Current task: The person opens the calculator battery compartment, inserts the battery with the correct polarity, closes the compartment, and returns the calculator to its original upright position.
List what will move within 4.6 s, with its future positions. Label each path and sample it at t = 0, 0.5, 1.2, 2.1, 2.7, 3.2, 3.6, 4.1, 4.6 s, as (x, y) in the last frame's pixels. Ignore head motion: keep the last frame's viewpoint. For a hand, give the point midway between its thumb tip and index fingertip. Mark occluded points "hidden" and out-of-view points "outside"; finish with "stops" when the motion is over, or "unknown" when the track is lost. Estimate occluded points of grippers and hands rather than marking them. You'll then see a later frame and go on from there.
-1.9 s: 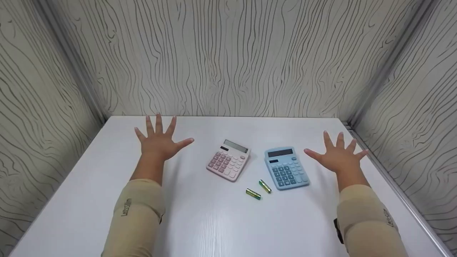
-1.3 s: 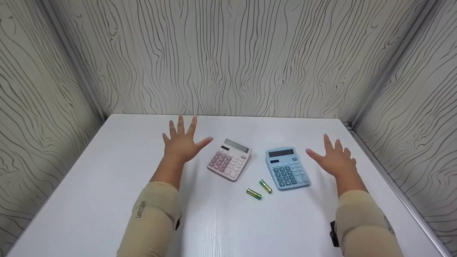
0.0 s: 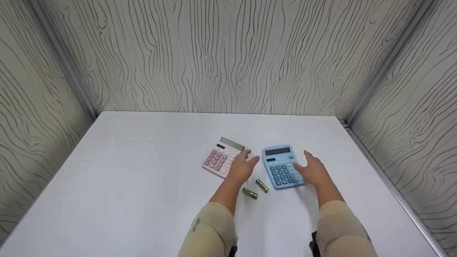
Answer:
blue calculator: (283, 167) (283, 167) (282, 167) (285, 169) (284, 164) (273, 156) (263, 155) (250, 161) (245, 160)
left hand: (260, 157) (276, 167) (284, 170) (279, 172) (275, 168) (262, 160) (252, 158) (238, 166) (236, 166)
right hand: (305, 163) (301, 168) (300, 170) (311, 177) (308, 172) (296, 165) (286, 164) (274, 169) (268, 166)

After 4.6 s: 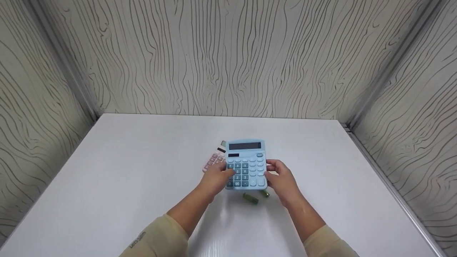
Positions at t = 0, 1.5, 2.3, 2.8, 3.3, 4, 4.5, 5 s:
blue calculator: (246, 165) (231, 160) (237, 166) (237, 169) (237, 171) (234, 178) (228, 186) (223, 200)
blue battery cover: hidden hidden (243, 152) (241, 155) (241, 156) (236, 163) (229, 172) (225, 185)
left hand: (237, 171) (238, 164) (241, 164) (239, 164) (234, 164) (225, 172) (218, 181) (214, 194)
right hand: (270, 171) (246, 164) (253, 166) (252, 167) (253, 167) (253, 171) (248, 177) (242, 190)

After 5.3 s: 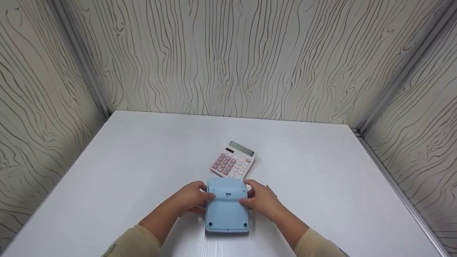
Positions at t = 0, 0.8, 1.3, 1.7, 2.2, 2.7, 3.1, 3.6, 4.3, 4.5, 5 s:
blue battery cover: (228, 191) (224, 197) (225, 196) (225, 196) (225, 196) (225, 196) (221, 196) (219, 196) (219, 191) (219, 190) (235, 178)
left hand: (219, 200) (214, 209) stops
right hand: (246, 196) (241, 203) (238, 202) (237, 202) (237, 204) (232, 202) (228, 204) (227, 204) (231, 203) (231, 201) (244, 188)

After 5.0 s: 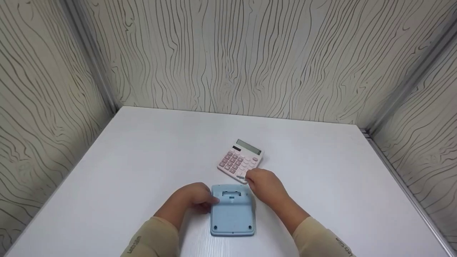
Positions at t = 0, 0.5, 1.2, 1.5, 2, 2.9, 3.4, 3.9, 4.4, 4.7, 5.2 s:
green and gold battery: (266, 199) (266, 199) (266, 199) (266, 199) (266, 199) (260, 194) (258, 190) (246, 181) (234, 181) (231, 185) (226, 193)
blue battery cover: (243, 177) (253, 181) (253, 184) (254, 184) (254, 183) (257, 183) stops
right hand: (252, 187) (262, 190) (263, 193) (263, 192) (263, 193) (263, 201) (261, 197) (247, 188) (235, 188) (233, 192) (228, 198)

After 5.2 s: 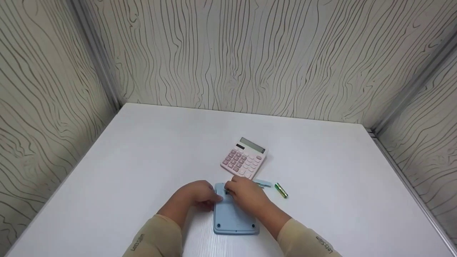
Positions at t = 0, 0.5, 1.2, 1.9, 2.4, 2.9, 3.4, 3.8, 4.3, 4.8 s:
blue battery cover: (264, 183) (264, 183) (264, 183) (264, 183) (260, 184) (258, 184) (256, 184) (256, 184) (253, 178) (235, 186)
right hand: (232, 196) (232, 199) (233, 200) (235, 199) (248, 192) (263, 191) (264, 193) (263, 193) (260, 187) (246, 195)

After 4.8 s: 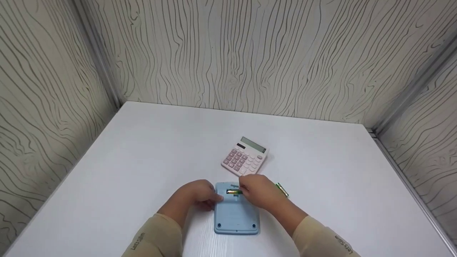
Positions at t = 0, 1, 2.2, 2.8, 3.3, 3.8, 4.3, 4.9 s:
blue calculator: (236, 208) (236, 208) (237, 208) (237, 208) (237, 208) (236, 209) (238, 199) (240, 187)
blue battery cover: (236, 186) (231, 191) (232, 192) (236, 192) (236, 192) (236, 193) (239, 183) (239, 171)
left hand: (225, 206) (225, 206) (225, 207) (225, 207) (225, 206) (225, 207) (227, 195) (230, 182)
right hand: (246, 195) (239, 201) (243, 203) (254, 196) (254, 199) (256, 200) (259, 190) (263, 179)

